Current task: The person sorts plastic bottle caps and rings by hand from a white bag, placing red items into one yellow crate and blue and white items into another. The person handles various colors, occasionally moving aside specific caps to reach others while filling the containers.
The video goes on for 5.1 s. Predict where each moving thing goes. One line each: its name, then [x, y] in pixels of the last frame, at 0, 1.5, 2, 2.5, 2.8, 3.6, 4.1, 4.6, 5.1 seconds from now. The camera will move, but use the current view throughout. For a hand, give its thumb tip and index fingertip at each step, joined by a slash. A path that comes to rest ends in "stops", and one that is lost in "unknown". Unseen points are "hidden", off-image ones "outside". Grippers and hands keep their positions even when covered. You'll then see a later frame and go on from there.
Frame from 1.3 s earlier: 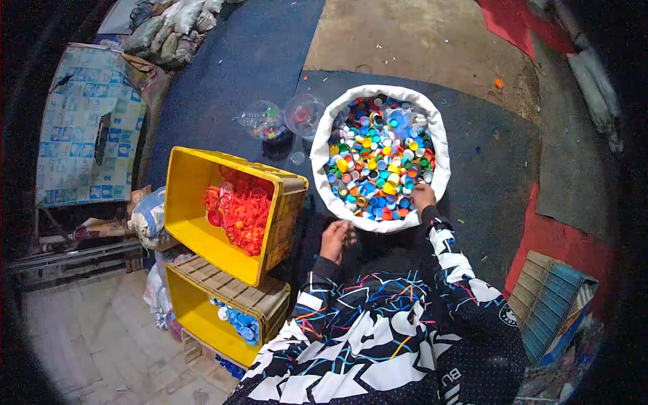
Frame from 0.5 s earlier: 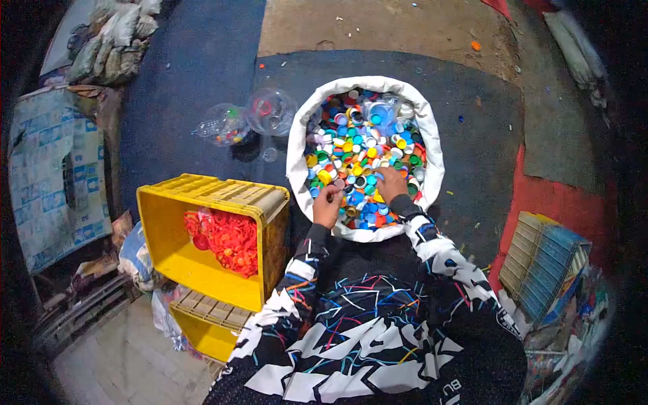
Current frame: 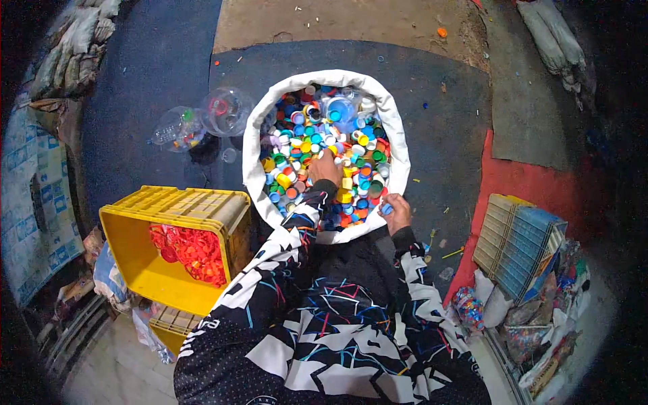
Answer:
handful of light blue caps: [387, 209] [365, 187] [356, 165] [335, 116] [343, 139] [368, 192] [318, 243] [254, 310] [230, 349]
handful of teal caps: hidden hidden [316, 152] [298, 180] [296, 171] [301, 175] [282, 294] [246, 328] [241, 354]
left hand: [341, 165]/[330, 157] [315, 145]/[304, 140] [318, 148]/[316, 147] [294, 172]/[302, 167] [296, 156]/[297, 164] [297, 162]/[305, 158] [271, 286]/[273, 285] [234, 326]/[236, 324] [239, 359]/[237, 355]
right hand: [389, 197]/[386, 198] [366, 177]/[358, 176] [346, 150]/[351, 156] [333, 121]/[337, 111] [333, 135]/[338, 134] [371, 177]/[357, 169] [327, 245]/[299, 231] [257, 316]/[248, 306] [231, 350]/[225, 347]

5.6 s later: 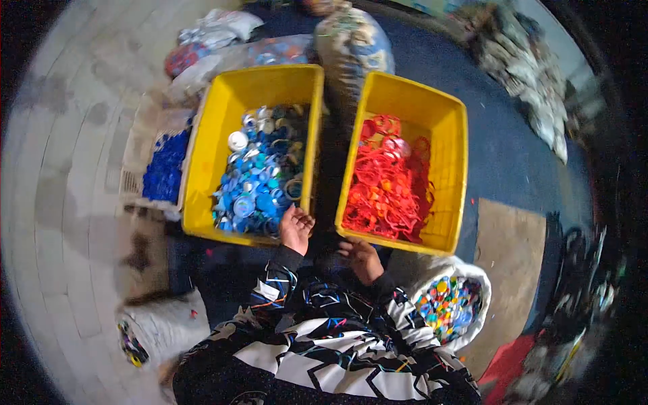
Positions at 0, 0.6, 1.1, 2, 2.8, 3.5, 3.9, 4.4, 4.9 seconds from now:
handful of orange-red caps: hidden hidden hidden [458, 338] [460, 321] [465, 331] [465, 335] [464, 337] [456, 323]
left hand: [290, 208]/[298, 212] [452, 302]/[449, 306] [445, 323]/[437, 329] [453, 305]/[458, 302] [451, 300]/[450, 293] [449, 293]/[448, 295] [452, 306]/[456, 302] [451, 302]/[451, 299] [460, 303]/[458, 305]
right hand: [353, 254]/[347, 237] [433, 334]/[435, 328] [458, 324]/[460, 320] [461, 336]/[459, 333] [459, 321]/[461, 323] [468, 332]/[466, 329] [465, 341]/[465, 333] [469, 333]/[465, 333] [459, 319]/[458, 321]

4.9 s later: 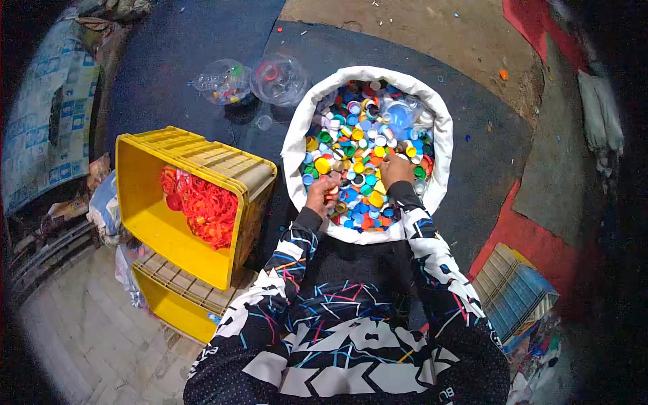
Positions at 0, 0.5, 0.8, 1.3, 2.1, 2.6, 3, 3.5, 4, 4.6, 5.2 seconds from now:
handful of orange-red caps: [386, 168] [389, 165] [404, 190] [398, 204] [402, 200] [380, 164] [362, 156] [365, 156] [365, 156] [365, 155] [377, 174]
handful of orange caps: [330, 195] hidden hidden hidden [363, 153] [333, 187] [326, 194] [324, 193] [330, 186] hidden hidden
left hand: [332, 181]/[336, 185] [357, 167]/[352, 170] [374, 156]/[372, 146] [367, 154]/[372, 149] [367, 152]/[359, 151] [331, 175]/[339, 181] [326, 175]/[332, 185] [328, 177]/[334, 181] [334, 170]/[340, 173] [334, 173]/[341, 174] [339, 175]/[342, 177]
right hand: [382, 163]/[388, 160] [383, 162]/[391, 161] [406, 190]/[405, 190] [398, 204]/[397, 207] [401, 188]/[399, 198] [375, 163]/[377, 155] [361, 155]/[361, 151] [365, 156]/[366, 150] [367, 155]/[368, 153] [362, 160]/[371, 151] [365, 181]/[364, 177]

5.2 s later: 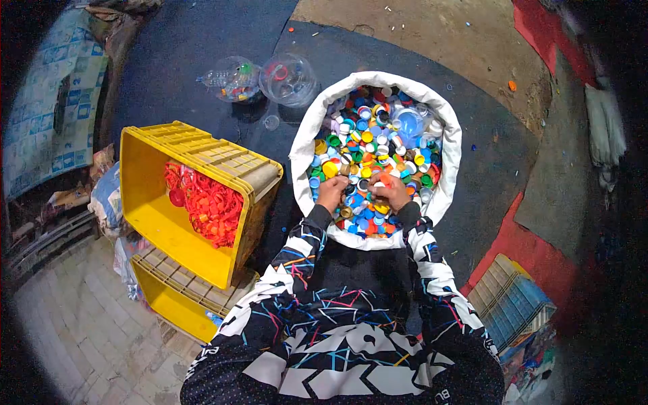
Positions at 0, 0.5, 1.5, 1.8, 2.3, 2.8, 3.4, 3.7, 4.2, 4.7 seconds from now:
handful of orange-red caps: [386, 182] [389, 199] [414, 221] [423, 223] [394, 220] [279, 257] hidden hidden hidden hidden
handful of orange caps: hidden hidden hidden [383, 167] [315, 247] [242, 284] hidden hidden hidden hidden
left hand: [347, 181]/[349, 183] [387, 205]/[382, 190] [396, 175]/[385, 171] [392, 169]/[387, 169] [306, 237]/[316, 238] [231, 282]/[233, 276] [193, 268]/[199, 256] [228, 259]/[237, 268] [301, 240]/[309, 242] [321, 231]/[323, 231]
right hand: [374, 189]/[372, 185] [392, 184]/[379, 183] [418, 207]/[407, 206] [432, 210]/[417, 211] [400, 210]/[386, 203] [276, 256]/[268, 248] [223, 270]/[224, 253] [325, 264]/[326, 253] [380, 188]/[390, 182] [378, 170]/[383, 161]

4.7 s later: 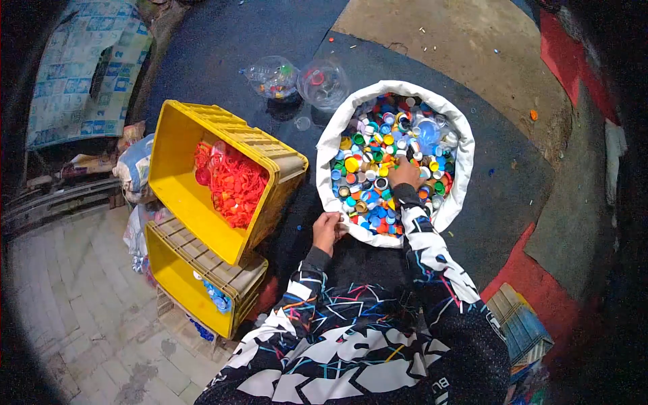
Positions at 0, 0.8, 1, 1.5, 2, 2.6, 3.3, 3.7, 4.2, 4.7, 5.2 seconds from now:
green bottle cap: hidden [414, 195] [418, 190] [414, 181] [410, 183] [378, 181] hidden hidden hidden hidden hidden
small bunch of orange-red caps: hidden hidden hidden hidden [413, 185] [388, 192] [398, 195] [394, 194] [387, 210] [380, 224] [389, 221]
left hand: [338, 214]/[339, 215] [354, 179]/[346, 172] [355, 182]/[349, 174] [356, 187]/[356, 179] [358, 192]/[352, 176] [370, 182]/[378, 179] [365, 180]/[372, 174] [363, 187]/[367, 174] [350, 185]/[350, 187] [369, 212]/[364, 211] [377, 208]/[370, 210]
right hand: [396, 168]/[401, 161] [413, 184]/[409, 179] [412, 188]/[413, 180] [415, 187]/[411, 170] [416, 183]/[409, 171] [373, 197]/[381, 176] [389, 190]/[396, 184] [390, 194]/[396, 189] [402, 197]/[406, 195] [375, 229]/[384, 227] [386, 227]/[390, 230]

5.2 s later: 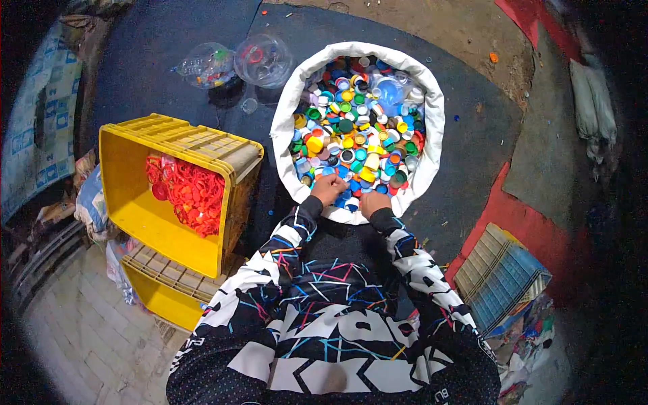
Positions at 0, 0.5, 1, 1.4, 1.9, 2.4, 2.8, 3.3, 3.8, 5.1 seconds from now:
small bunch of orange-red caps: [364, 194] [395, 184] [398, 162] [399, 155] [396, 172] [376, 168] [295, 216] [191, 259] hidden hidden
small bunch of orange caps: hidden [362, 183] [361, 160] [366, 165] [373, 166] [306, 194] [240, 271] [186, 266] hidden hidden
left hand: [349, 186]/[342, 188] [366, 170]/[368, 176] [365, 149]/[368, 152] [369, 152]/[371, 156] [379, 148]/[382, 154] [300, 184]/[307, 176] [243, 275]/[232, 257] [182, 269]/[185, 262] [252, 232]/[255, 231] [300, 186]/[305, 193]
right hand: [363, 201]/[367, 203] [396, 188]/[390, 178] [398, 164]/[402, 162] [395, 162]/[399, 160] [385, 168]/[386, 163] [384, 183]/[368, 158] [304, 229]/[286, 215] [189, 266]/[189, 254] [347, 218]/[360, 213] [400, 200]/[393, 193]

